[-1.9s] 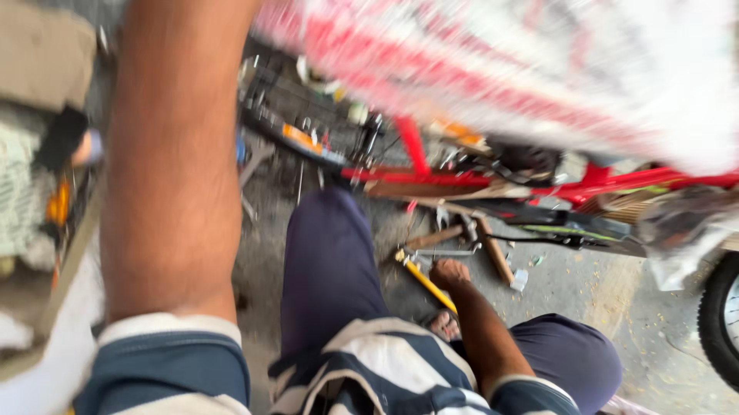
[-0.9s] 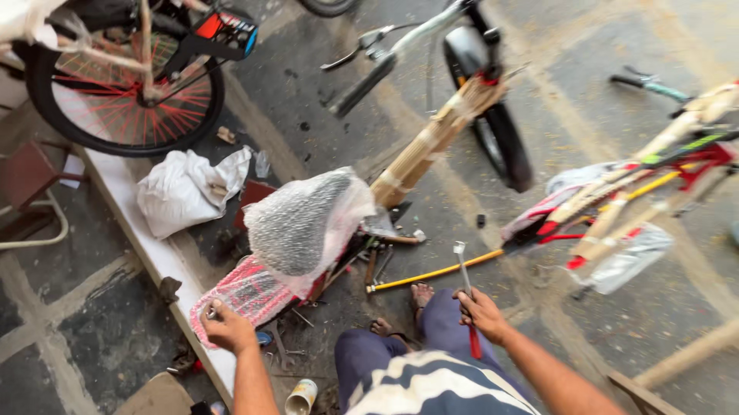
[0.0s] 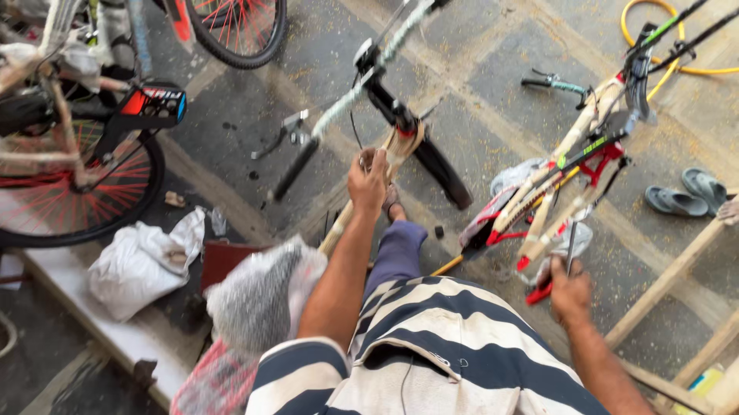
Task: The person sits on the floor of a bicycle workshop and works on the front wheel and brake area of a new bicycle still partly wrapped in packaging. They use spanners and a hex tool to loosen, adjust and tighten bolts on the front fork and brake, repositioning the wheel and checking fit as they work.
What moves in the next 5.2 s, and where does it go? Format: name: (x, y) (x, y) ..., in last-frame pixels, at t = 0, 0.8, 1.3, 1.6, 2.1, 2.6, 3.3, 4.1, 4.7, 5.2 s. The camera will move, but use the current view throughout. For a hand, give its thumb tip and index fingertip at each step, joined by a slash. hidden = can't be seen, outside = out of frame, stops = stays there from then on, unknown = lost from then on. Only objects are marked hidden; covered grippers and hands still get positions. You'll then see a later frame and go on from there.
red bicycle wrapped in cardboard: (344, 219) (303, 204) (289, 159) (294, 167) (297, 179) stops
red-handled screwdriver: (543, 290) outside (462, 62) (468, 27) hidden hidden (392, 89) (403, 78) hidden hidden
long silver ring spanner: (572, 248) outside outside outside hidden hidden (381, 82) (388, 81) stops
small silver spanner: hidden hidden hidden hidden hidden hidden (398, 117) (386, 148) hidden hidden
left hand: (380, 150)/(378, 150) (328, 89)/(337, 110) (282, 87)/(274, 93) (271, 84)/(247, 96) (448, 122)/(439, 149) (493, 150)/(506, 146) (404, 127)/(402, 138) (388, 151)/(383, 155) (350, 99)/(350, 95) (362, 87)/(356, 86)
right hand: (554, 253)/(546, 255) outside outside outside (472, 65)/(466, 72) (514, 63)/(498, 76) (383, 71)/(389, 71) (384, 81)/(378, 77) (368, 91)/(363, 84) (364, 84)/(358, 76)

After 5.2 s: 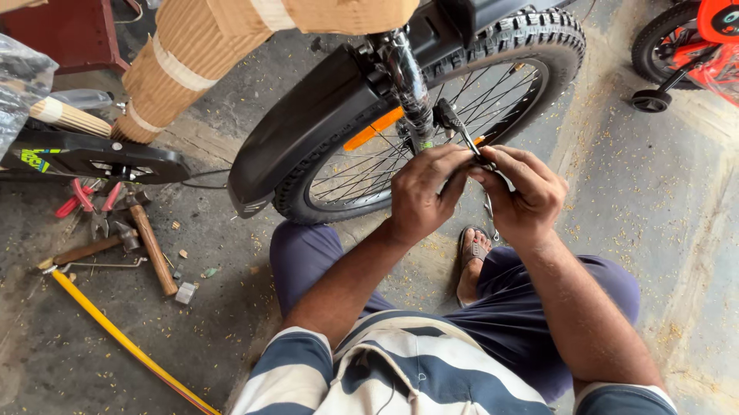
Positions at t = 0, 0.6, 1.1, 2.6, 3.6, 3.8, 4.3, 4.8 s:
red-handled screwdriver: hidden (502, 230) (502, 230) (502, 230) (502, 230) (500, 228) (531, 252) (503, 207)
left hand: (466, 165)/(464, 150) (464, 159)/(464, 150) (467, 141)/(455, 134) (456, 165)/(462, 154) (371, 198)/(362, 191) (371, 222)/(364, 215) (371, 205)/(357, 192) (435, 140)/(399, 101)
right hand: (474, 167)/(487, 146) (485, 150)/(482, 135) (474, 139)/(470, 127) (441, 80)/(454, 66) (549, 205)/(547, 203) (505, 236)/(503, 225) (528, 265)/(530, 260) (497, 222)/(504, 197)

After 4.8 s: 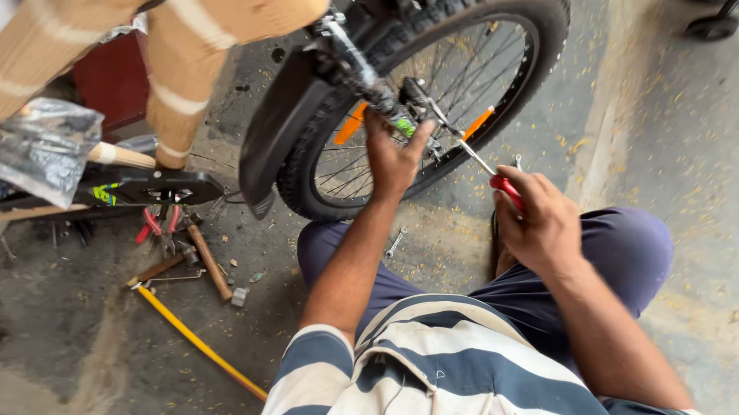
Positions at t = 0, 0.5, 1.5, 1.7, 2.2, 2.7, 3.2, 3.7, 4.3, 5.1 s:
red-handled screwdriver: (494, 178) (474, 156) (482, 158) (482, 150) (482, 150) (481, 148) (481, 153) (473, 154) stops
left hand: (431, 124)/(390, 93) (457, 99)/(419, 89) (436, 131)/(423, 123) (451, 111)/(423, 88) (430, 65)/(386, 30) (432, 64)/(398, 41) (427, 73)/(391, 45) (429, 72)/(392, 44) (423, 75)/(387, 45) (423, 72)/(387, 42)
right hand: (498, 194)/(500, 168) (483, 169)/(480, 147) (485, 162)/(495, 145) (496, 148)/(514, 132) (491, 158)/(502, 145) (496, 161)/(500, 148) (482, 164)/(487, 159) (485, 170)/(491, 149) (474, 168)/(486, 148) (477, 166)/(484, 155)

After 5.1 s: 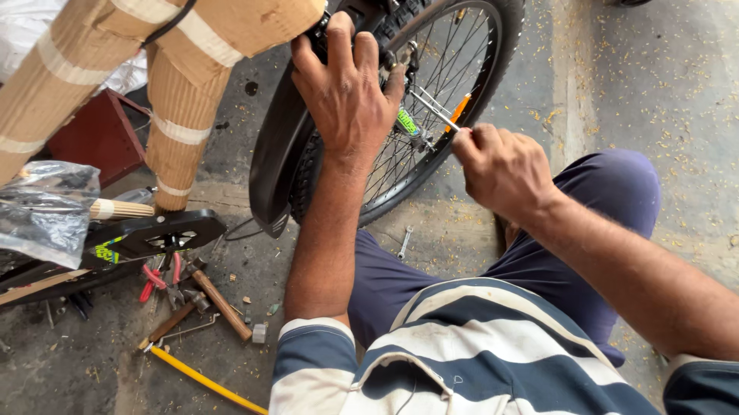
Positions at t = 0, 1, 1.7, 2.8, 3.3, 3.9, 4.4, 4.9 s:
red-handled screwdriver: (457, 130) (456, 124) (455, 126) (606, 138) hidden hidden hidden hidden
long silver ring spanner: (511, 162) (511, 162) (511, 162) (511, 162) (511, 162) (495, 103) (451, 67) (475, 33)
left hand: (399, 65)/(362, 43) (395, 58)/(354, 35) (393, 59)/(351, 34) (379, 79)/(337, 79) (361, 77)/(320, 62) (365, 74)/(331, 53) (376, 64)/(342, 46) (379, 56)/(344, 40)
right hand: (466, 143)/(470, 131) (466, 140)/(466, 119) (457, 141)/(466, 120) (609, 152)/(614, 145) (503, 172)/(510, 167) (494, 109)/(491, 107) (430, 90)/(427, 78) (442, 80)/(430, 68)

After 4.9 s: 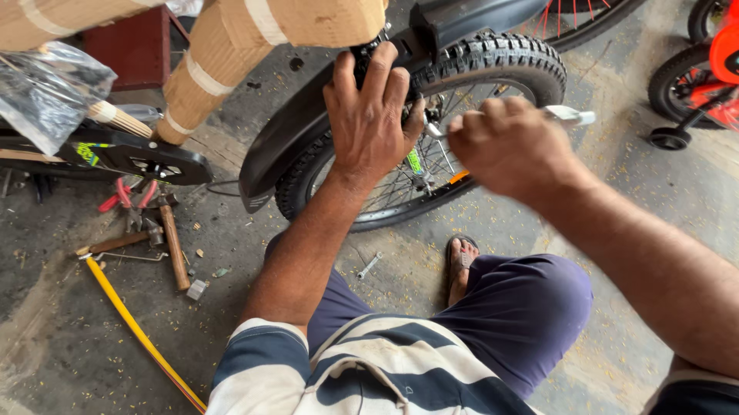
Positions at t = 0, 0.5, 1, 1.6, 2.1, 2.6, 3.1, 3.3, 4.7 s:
long silver ring spanner: (514, 121) (488, 132) (454, 141) (477, 154) (467, 139) (468, 137) (477, 138) (477, 137) (452, 112)
left hand: (423, 100)/(398, 73) (423, 101)/(399, 72) (423, 104)/(401, 76) (402, 115)/(385, 92) (388, 125)/(404, 120) (391, 117)/(410, 115) (386, 115)/(405, 114) (386, 116)/(404, 115) (378, 112)/(405, 107)
right hand: (468, 145)/(463, 131) (452, 145)/(453, 135) (450, 144)/(445, 131) (434, 140)/(427, 132) (432, 140)/(424, 132) (434, 138)/(426, 131) (440, 138)/(428, 125) (433, 135)/(428, 129) (438, 122)/(446, 124)

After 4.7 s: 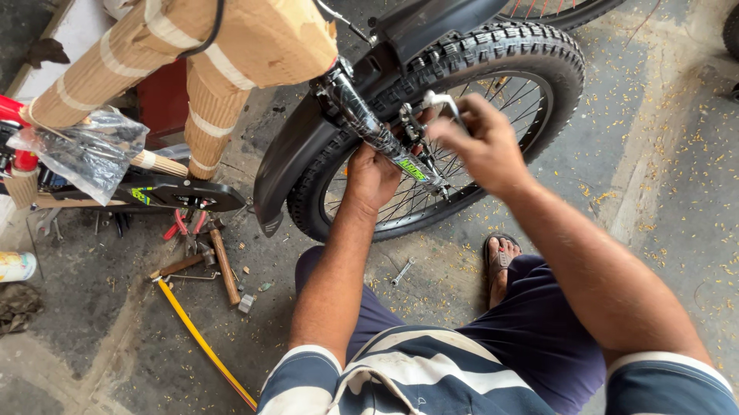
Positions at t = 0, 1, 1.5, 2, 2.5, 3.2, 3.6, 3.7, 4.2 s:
long silver ring spanner: (453, 113) (490, 136) (486, 129) (518, 138) (520, 87) (504, 112) (517, 95) (505, 105) (501, 124)
left hand: (379, 124)/(407, 114) (399, 127)/(415, 124) (403, 127)/(418, 121) (401, 127)/(417, 121) (416, 137)/(426, 126) (402, 124)/(420, 121) (396, 123)/(414, 116) (394, 120)/(411, 110) (385, 125)/(413, 113)
right hand: (434, 127)/(445, 127) (440, 153)/(431, 140) (444, 150)/(431, 137) (458, 139)/(476, 131) (458, 148)/(461, 142) (436, 145)/(445, 134) (448, 148)/(444, 144) (433, 145)/(437, 133) (441, 155)/(444, 141)

